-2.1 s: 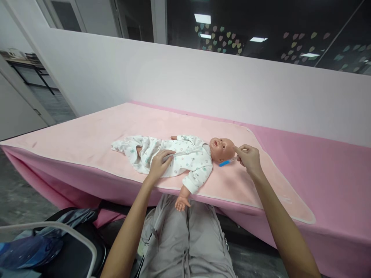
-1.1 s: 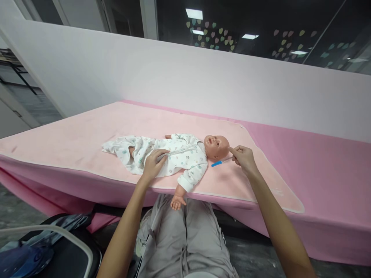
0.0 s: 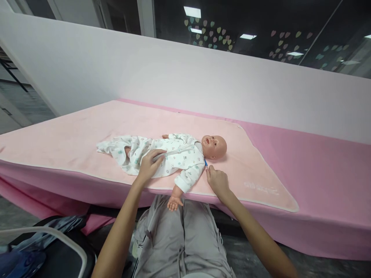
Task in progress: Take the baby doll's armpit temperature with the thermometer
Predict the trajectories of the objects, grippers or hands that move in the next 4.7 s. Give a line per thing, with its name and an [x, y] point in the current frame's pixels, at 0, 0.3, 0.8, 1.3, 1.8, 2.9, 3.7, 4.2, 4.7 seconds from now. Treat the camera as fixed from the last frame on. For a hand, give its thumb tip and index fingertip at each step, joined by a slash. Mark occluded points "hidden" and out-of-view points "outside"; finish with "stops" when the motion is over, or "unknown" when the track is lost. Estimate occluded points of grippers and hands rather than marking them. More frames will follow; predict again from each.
white patterned baby onesie: [164, 156] [164, 156] [164, 156] [156, 149] [165, 150] [165, 156] [166, 157] [165, 159] [164, 160]
left hand: [163, 156]/[165, 153] [178, 138]/[181, 137] [193, 141]/[192, 147] [190, 143]/[193, 146] [192, 143]/[195, 144] [192, 145]/[195, 142] [184, 145]/[185, 146] [180, 153]/[180, 152] [180, 148]/[181, 148]
right hand: [208, 171]/[210, 172] [207, 169]/[210, 173] [212, 160]/[213, 165] [192, 146]/[187, 141] [193, 147]/[187, 141] [195, 147]/[193, 139] [196, 149]/[191, 144] [193, 150]/[188, 145] [190, 150]/[187, 150]

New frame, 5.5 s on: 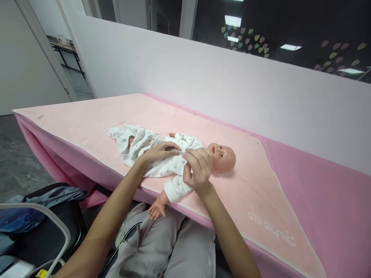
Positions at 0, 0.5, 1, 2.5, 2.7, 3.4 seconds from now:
left hand: [179, 153]/[181, 152] [180, 147]/[181, 150] [179, 146]/[181, 150] [179, 154]/[180, 151] [179, 155]/[180, 153] [166, 158]/[168, 151]

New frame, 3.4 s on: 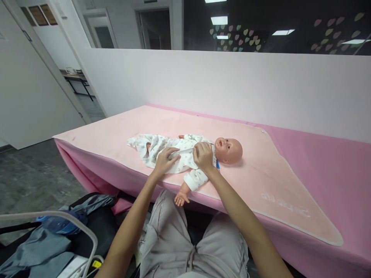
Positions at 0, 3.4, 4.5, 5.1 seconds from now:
thermometer with blue end: [218, 166] hidden [223, 177] hidden
left hand: [181, 155]/[181, 149] [162, 250]/[167, 229] [202, 140]/[203, 137] [199, 139]/[194, 138]
right hand: [195, 149]/[192, 150] [206, 148]/[202, 142] [235, 183]/[233, 186] [204, 139]/[203, 137]

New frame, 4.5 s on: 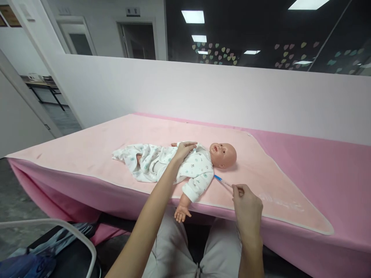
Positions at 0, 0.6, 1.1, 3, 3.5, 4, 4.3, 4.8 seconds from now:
left hand: [197, 146]/[198, 144] [194, 146]/[189, 146] [191, 144]/[191, 141] [194, 146]/[187, 149] [194, 145]/[187, 148] [194, 145]/[188, 146] [201, 150]/[200, 143] [195, 144]/[193, 140]
right hand: [236, 187]/[234, 191] [199, 145]/[198, 144] [199, 146]/[197, 147] unknown

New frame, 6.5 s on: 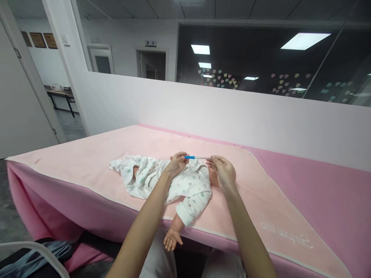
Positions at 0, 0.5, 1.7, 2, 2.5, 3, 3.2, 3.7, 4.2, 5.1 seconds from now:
thermometer with blue end: [198, 158] [233, 206] [229, 200] stops
left hand: [187, 156]/[185, 155] [198, 168]/[202, 167] [200, 167]/[201, 165] [199, 174]/[201, 167] [199, 172]/[201, 162] [198, 172]/[199, 165] [198, 170]/[200, 163] [198, 169]/[201, 164] [198, 169]/[200, 166] [198, 168]/[199, 167]
right hand: [213, 155]/[212, 157] [245, 217]/[245, 218] [202, 170]/[200, 166] [202, 171]/[200, 166] [202, 170]/[200, 166] [202, 171]/[198, 167] stops

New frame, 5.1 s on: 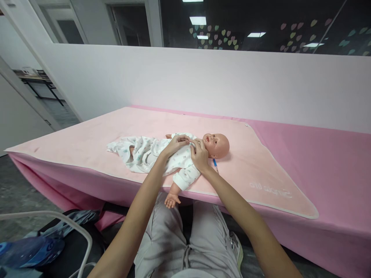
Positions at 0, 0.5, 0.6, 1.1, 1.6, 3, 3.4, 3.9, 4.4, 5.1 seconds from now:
left hand: [190, 143]/[191, 141] [190, 144]/[192, 142] [191, 143]/[192, 142] [182, 135]/[183, 135] [179, 148]/[180, 146] [179, 155]/[184, 150] [180, 154]/[184, 147] [178, 153]/[181, 148] [177, 152]/[179, 151] [166, 158]/[167, 153]
right hand: [193, 146]/[189, 142] [194, 145]/[190, 142] [194, 145]/[190, 142] [183, 151]/[178, 149] stops

